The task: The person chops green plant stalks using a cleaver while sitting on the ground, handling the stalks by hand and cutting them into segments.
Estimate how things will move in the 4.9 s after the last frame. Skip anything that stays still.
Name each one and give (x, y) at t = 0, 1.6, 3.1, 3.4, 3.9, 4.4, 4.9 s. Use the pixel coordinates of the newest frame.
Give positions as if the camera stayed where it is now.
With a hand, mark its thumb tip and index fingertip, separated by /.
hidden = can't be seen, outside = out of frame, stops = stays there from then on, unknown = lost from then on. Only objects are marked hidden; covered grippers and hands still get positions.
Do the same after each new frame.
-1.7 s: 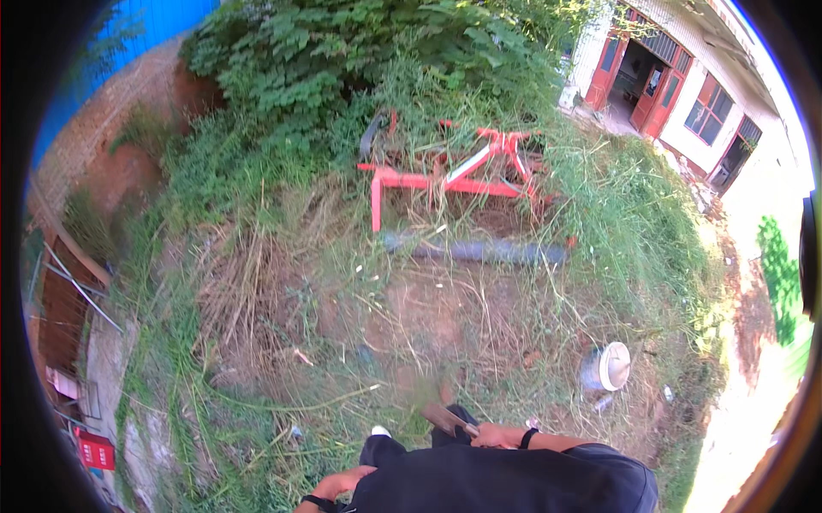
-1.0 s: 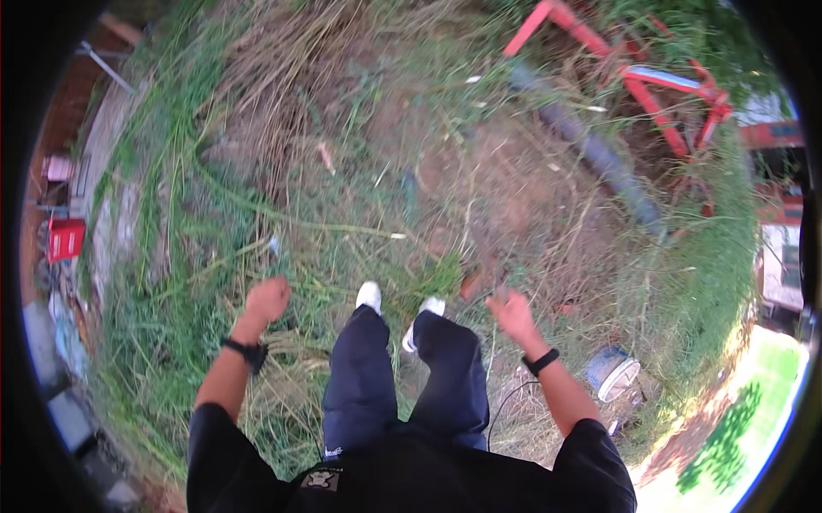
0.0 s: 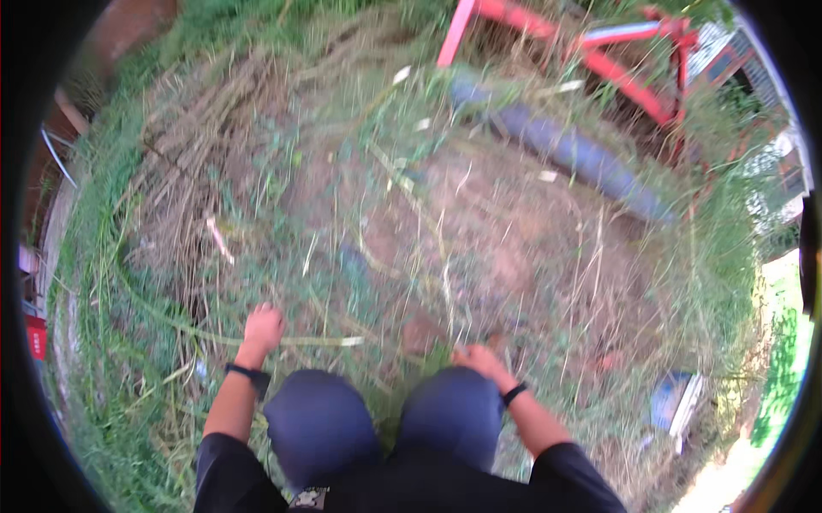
rusty cleaver with wooden handle: hidden hidden (446, 269) (353, 260) (298, 261) (307, 259) (278, 261)
left hand: (278, 322)/(275, 319) (246, 238)/(231, 222) (311, 234)/(314, 226) (239, 203)/(234, 189) (230, 225)/(224, 213) (222, 220)/(222, 211) (219, 236)/(215, 217)
right hand: (450, 357)/(462, 359) (469, 373)/(468, 366) (442, 307)/(458, 299) (367, 295)/(376, 305) (313, 299)/(316, 299) (306, 305)/(311, 309) (287, 306)/(294, 313)

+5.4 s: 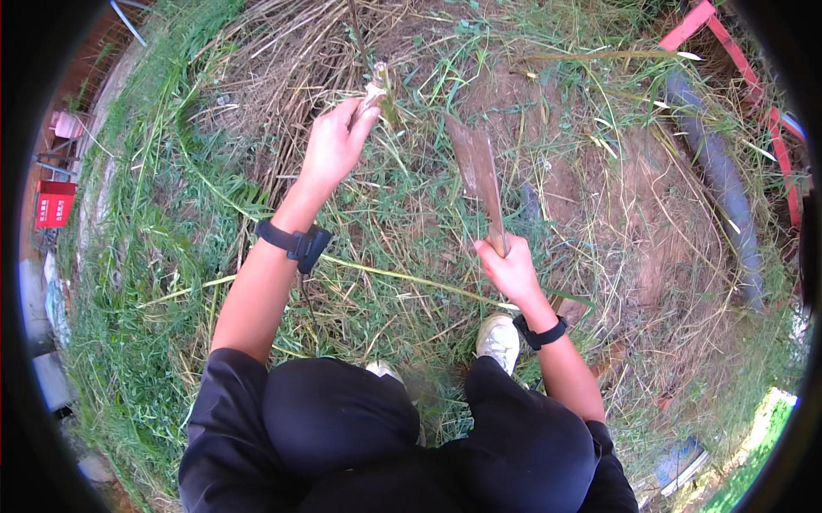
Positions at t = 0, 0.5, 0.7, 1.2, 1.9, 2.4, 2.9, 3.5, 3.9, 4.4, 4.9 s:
rusty cleaver with wooden handle: (480, 173) (562, 91) (507, 90) (540, 61) (419, 152) (510, 136) (449, 181) (446, 191) (467, 194) (495, 172) (505, 155)
thick green stalk with splintered top: (378, 90) (382, 89) (393, 93) (393, 93) (393, 93) (393, 93) (394, 103) (396, 110) (407, 131) (388, 114) (374, 116)
left hand: (376, 111)/(363, 112) (386, 110)/(367, 125) (350, 110)/(333, 129) (290, 192)/(281, 215) (285, 205)/(278, 225) (334, 178)/(326, 173) (374, 49)/(403, 75) (375, 80)/(393, 99) (406, 77)/(421, 95) (427, 78)/(430, 95) (414, 92)/(420, 107)
right hand: (475, 245)/(490, 261) (505, 164)/(512, 174) (438, 150)/(443, 157) (476, 122)/(473, 133) (414, 210)/(421, 214) (475, 195)/(480, 206) (441, 236)/(448, 243) (450, 245)/(456, 250) (464, 237)/(475, 242) (504, 231)/(519, 239) (523, 212)/(536, 223)

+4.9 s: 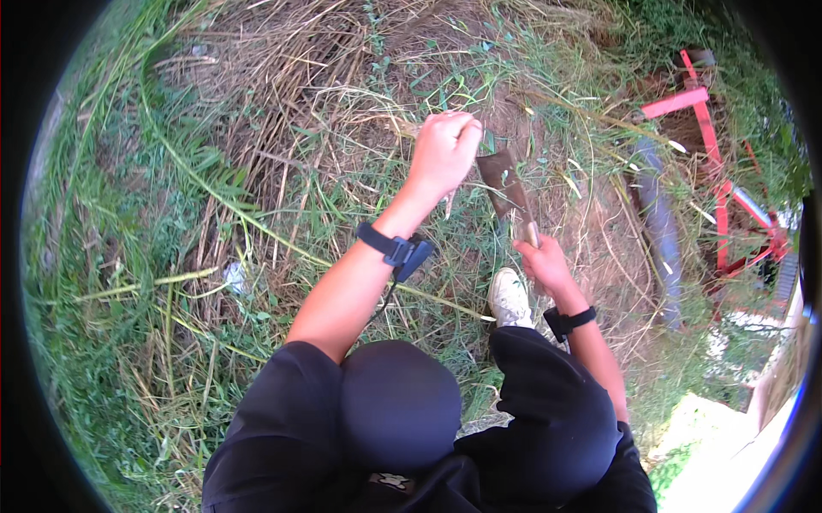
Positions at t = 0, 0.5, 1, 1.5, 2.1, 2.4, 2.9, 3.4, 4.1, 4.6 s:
rusty cleaver with wooden handle: (507, 190) (433, 105) (477, 183) (502, 164) (440, 133) (433, 136) (435, 141) (647, 50) (445, 131) (488, 170)
thick green stalk with splintered top: (424, 133) (457, 145) (474, 107) (478, 108) (476, 108) (476, 108) (453, 112) (447, 113) (439, 114) (432, 118)
left hand: (472, 123)/(467, 137) (442, 115)/(439, 141) (439, 100)/(435, 127) (447, 94)/(445, 98) (309, 77)/(270, 51) unknown
right hand: (515, 243)/(524, 253) (457, 120)/(461, 156) (506, 200)/(515, 230) (517, 212)/(512, 203) (447, 176)/(450, 180) (439, 180)/(443, 183) (443, 188)/(447, 194) (614, 54)/(602, 67) (436, 172)/(442, 179) (517, 205)/(513, 193)

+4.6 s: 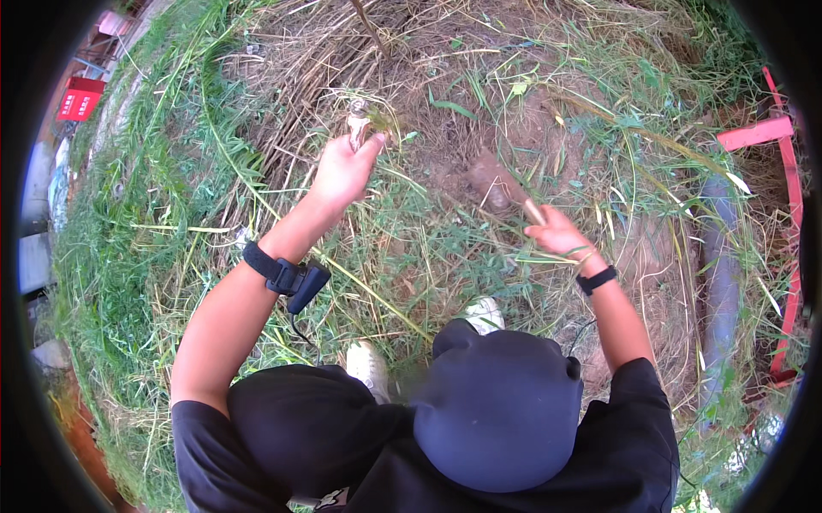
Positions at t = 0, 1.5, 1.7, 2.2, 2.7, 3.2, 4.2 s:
rusty cleaver with wooden handle: (501, 185) (538, 102) (462, 100) (503, 22) (436, 119) (660, 3) outside
left hand: (381, 139)/(371, 159) (370, 145)/(359, 168) (370, 144)/(357, 166) (369, 146)/(358, 166) (362, 156)/(355, 168) (364, 151)/(356, 168) (294, 118)/(301, 130)
right hand: (525, 231)/(530, 216) (548, 140)/(548, 164) (462, 156)/(469, 162) (494, 85)/(495, 95) (432, 165)/(438, 170) (590, 14)/(578, 32) (609, 40)/(613, 62)

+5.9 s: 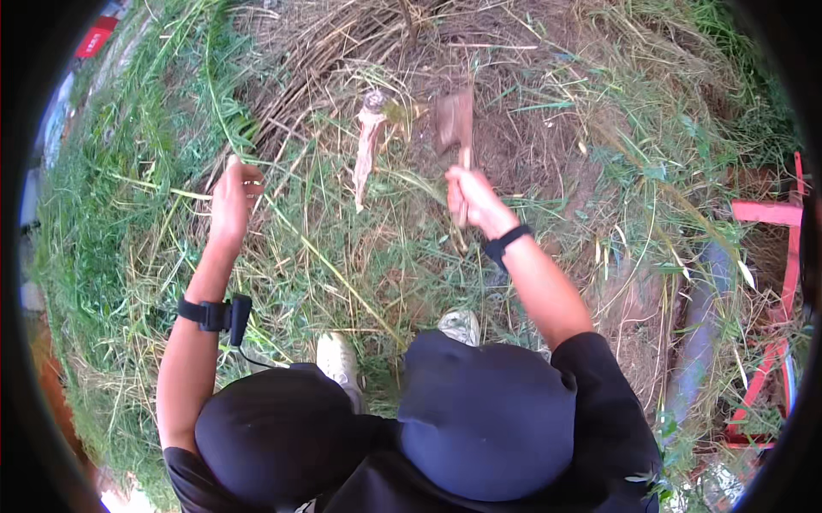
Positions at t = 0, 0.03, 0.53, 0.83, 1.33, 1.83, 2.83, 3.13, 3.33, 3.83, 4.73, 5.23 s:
rusty cleaver with wooden handle: (457, 128) (463, 134) hidden (467, 110) (693, 72) (450, 113) (471, 211) (471, 211) (471, 211) (444, 184) (497, 178) (511, 89)
left hand: (234, 151)/(258, 167) (243, 147)/(265, 164) (315, 114)/(321, 138) (235, 143)/(254, 165) (308, 133)/(309, 159) (229, 167)/(248, 191) (331, 232)/(321, 231) (327, 217)/(316, 216) (317, 205)/(310, 204) (310, 159)/(306, 156) (395, 120)/(387, 126) (373, 126)/(351, 111)

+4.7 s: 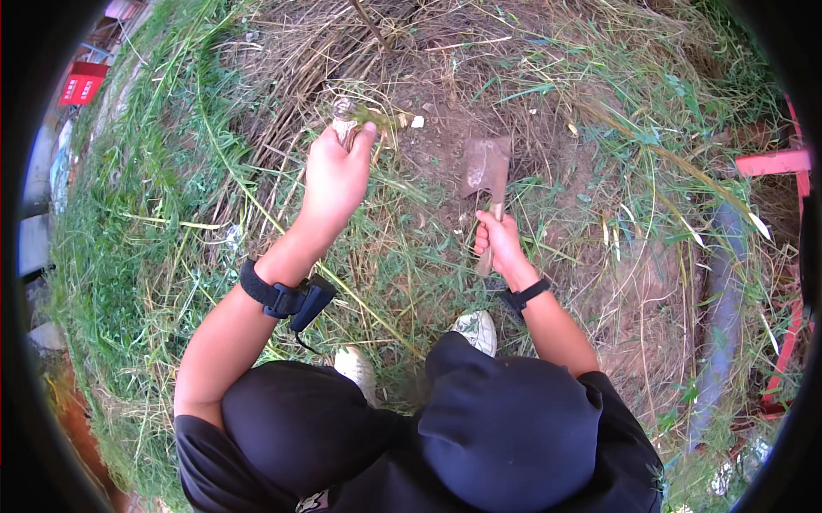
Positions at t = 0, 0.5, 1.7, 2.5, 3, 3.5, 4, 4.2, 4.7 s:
rusty cleaver with wooden handle: (489, 173) (484, 81) hidden (467, 106) (641, 80) (450, 141) (695, 129) (439, 120) (599, 42)
thick green stalk with splintered top: (352, 122) (338, 122) (333, 136) (342, 127) (345, 125) (354, 123) (353, 126) (345, 126) (345, 126)
left hand: (370, 129)/(365, 137) (351, 139)/(331, 128) (337, 150)/(324, 148) (343, 143)/(331, 143) (361, 149)/(328, 136) (333, 128)/(329, 121) (361, 146)/(347, 132) (357, 150)/(311, 113) (243, 183)/(246, 204)
right hand: (478, 213)/(483, 222) (475, 137)/(481, 148) (662, 45)/(666, 67) (467, 165)/(472, 170) (552, 91)/(545, 105) (451, 201)/(459, 207) (606, 85)/(572, 104) (426, 168)/(436, 176) (569, 122)/(568, 133)

